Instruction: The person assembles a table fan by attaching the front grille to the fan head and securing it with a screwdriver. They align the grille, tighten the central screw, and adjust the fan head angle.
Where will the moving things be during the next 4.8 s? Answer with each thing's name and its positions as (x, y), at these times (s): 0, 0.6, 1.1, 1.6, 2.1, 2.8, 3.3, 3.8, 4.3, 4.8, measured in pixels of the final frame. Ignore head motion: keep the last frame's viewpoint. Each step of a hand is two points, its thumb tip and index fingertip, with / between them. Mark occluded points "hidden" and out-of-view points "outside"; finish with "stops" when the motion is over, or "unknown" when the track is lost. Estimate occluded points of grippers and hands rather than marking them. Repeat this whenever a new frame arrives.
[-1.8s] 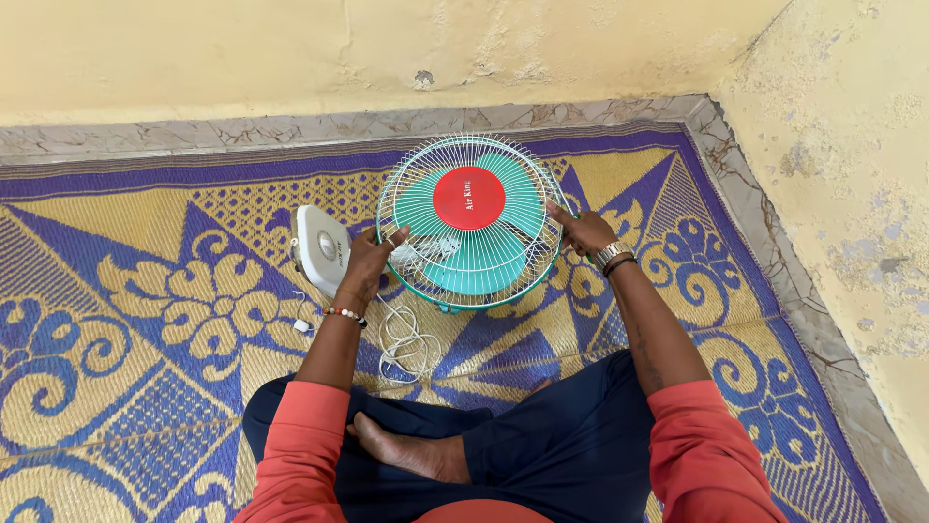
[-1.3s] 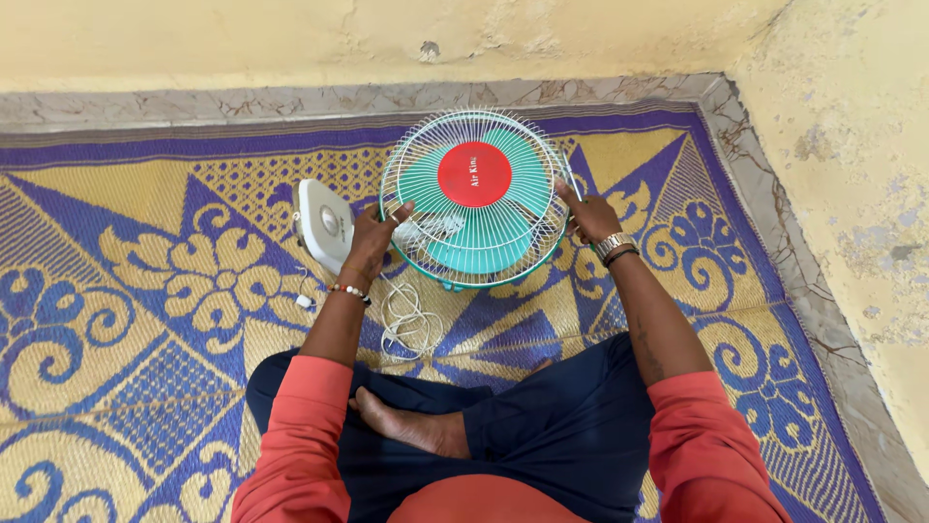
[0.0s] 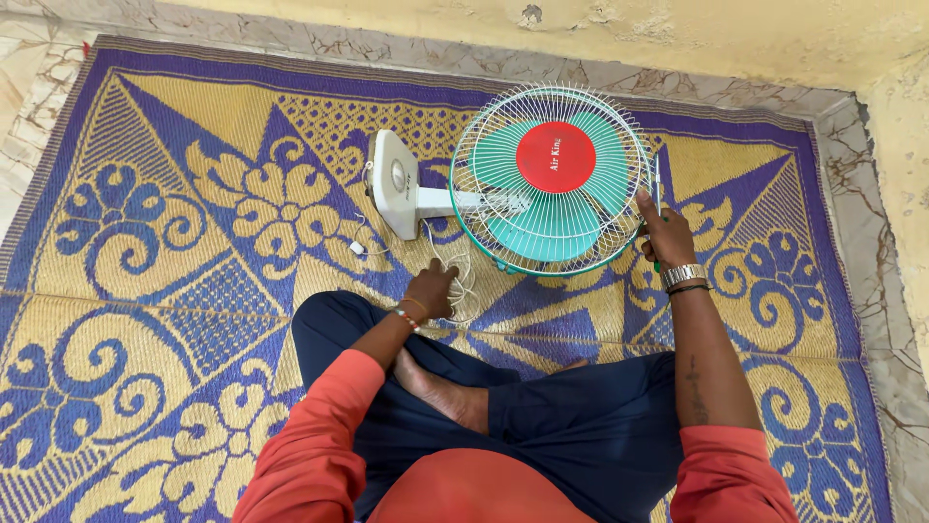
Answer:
white wire front grille with red centre: (555, 166) (554, 168) (554, 164) (552, 166) (554, 166) (553, 169) (554, 171) (552, 176) (554, 186) (555, 191)
green-handled screwdriver: (658, 230) (656, 228) (656, 227) (652, 231) (651, 233) (638, 249) (638, 248) (636, 249) (636, 265) (637, 267)
white power cord with plug: (456, 286) (399, 264) (389, 254) (376, 236) (392, 228) stops
left hand: (445, 310)/(457, 271) (383, 272)/(402, 251) (399, 293)/(380, 268) (368, 245)/(368, 231) (401, 218)/(380, 202) (408, 209)/(386, 204) (407, 212)/(387, 206) (404, 214)/(387, 210) (406, 218)/(388, 214) (409, 224)/(392, 220)
right hand: (641, 194)/(652, 228) (640, 197)/(648, 230) (641, 195)/(644, 228) (641, 194)/(640, 228) (646, 196)/(639, 224) (672, 197)/(631, 207) (658, 203)/(626, 214) (655, 207)/(627, 222) (655, 225)/(630, 241) (656, 226)/(629, 241)

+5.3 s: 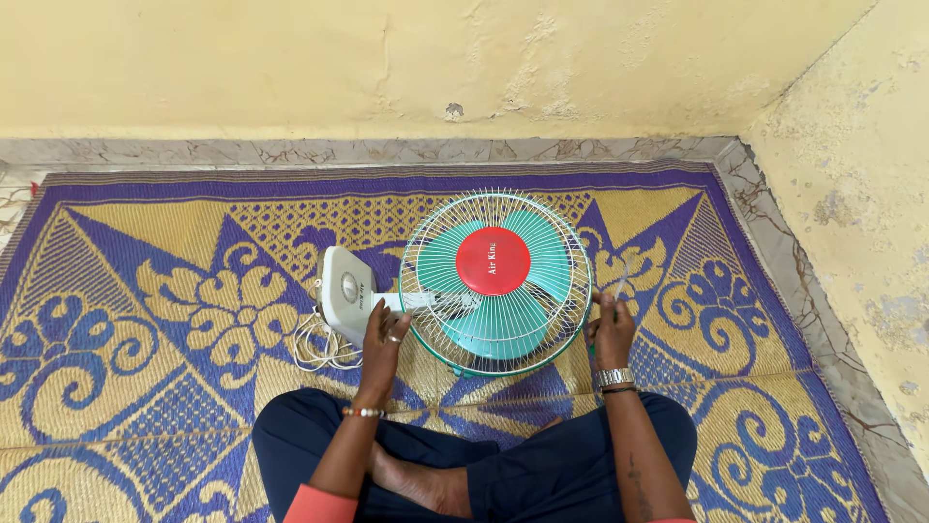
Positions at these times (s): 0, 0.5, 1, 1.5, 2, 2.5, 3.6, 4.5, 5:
left hand: (408, 319)/(383, 302) (432, 325)/(400, 280) (433, 324)/(397, 279) (442, 329)/(391, 274) (459, 342)/(414, 279) (471, 360)/(434, 295) (470, 359)/(429, 292) (425, 301)/(396, 273) (409, 296)/(395, 283)
right hand: (608, 295)/(594, 299) (594, 295)/(591, 285) (590, 298)/(592, 284) (587, 302)/(589, 286) (588, 313)/(593, 295) (568, 336)/(565, 314) (563, 337)/(564, 313) (580, 317)/(588, 294) (595, 315)/(600, 294)

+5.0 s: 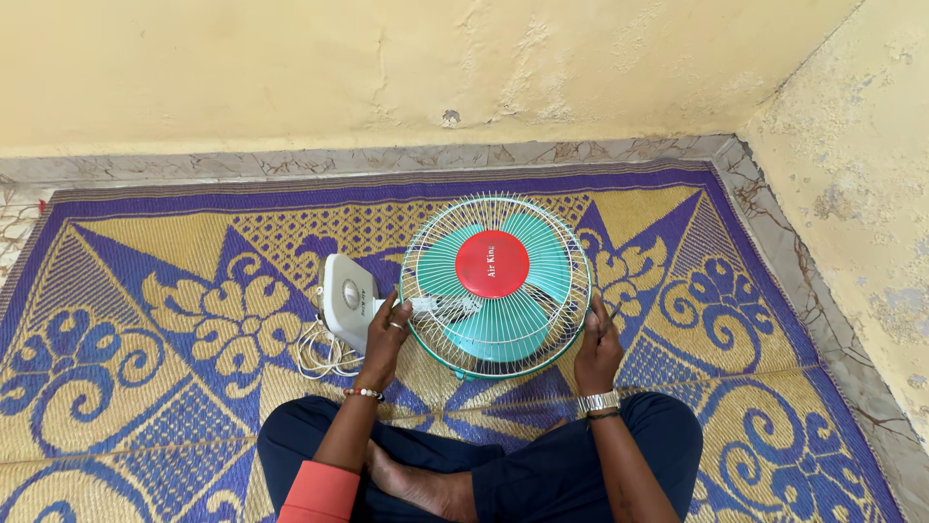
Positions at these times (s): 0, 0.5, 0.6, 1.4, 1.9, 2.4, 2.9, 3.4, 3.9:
green-handled screwdriver: (602, 325) (601, 334) (599, 333) (596, 333) (589, 337) (586, 341) (588, 340) (587, 340) (583, 334)
left hand: (407, 305)/(394, 292) (338, 304)/(322, 292) (336, 301)/(318, 288) (341, 297)/(321, 277) (352, 304)/(328, 284) (405, 326)/(398, 310) (404, 322)/(402, 311) (405, 322)/(400, 309) (429, 322)/(401, 288)
right hand: (592, 317)/(596, 297) (602, 306)/(590, 303) (600, 305)/(586, 313) (592, 307)/(587, 334) (591, 309)/(586, 334) (586, 315)/(577, 338) (586, 316)/(575, 337) (586, 316)/(574, 335) (582, 314)/(585, 295)

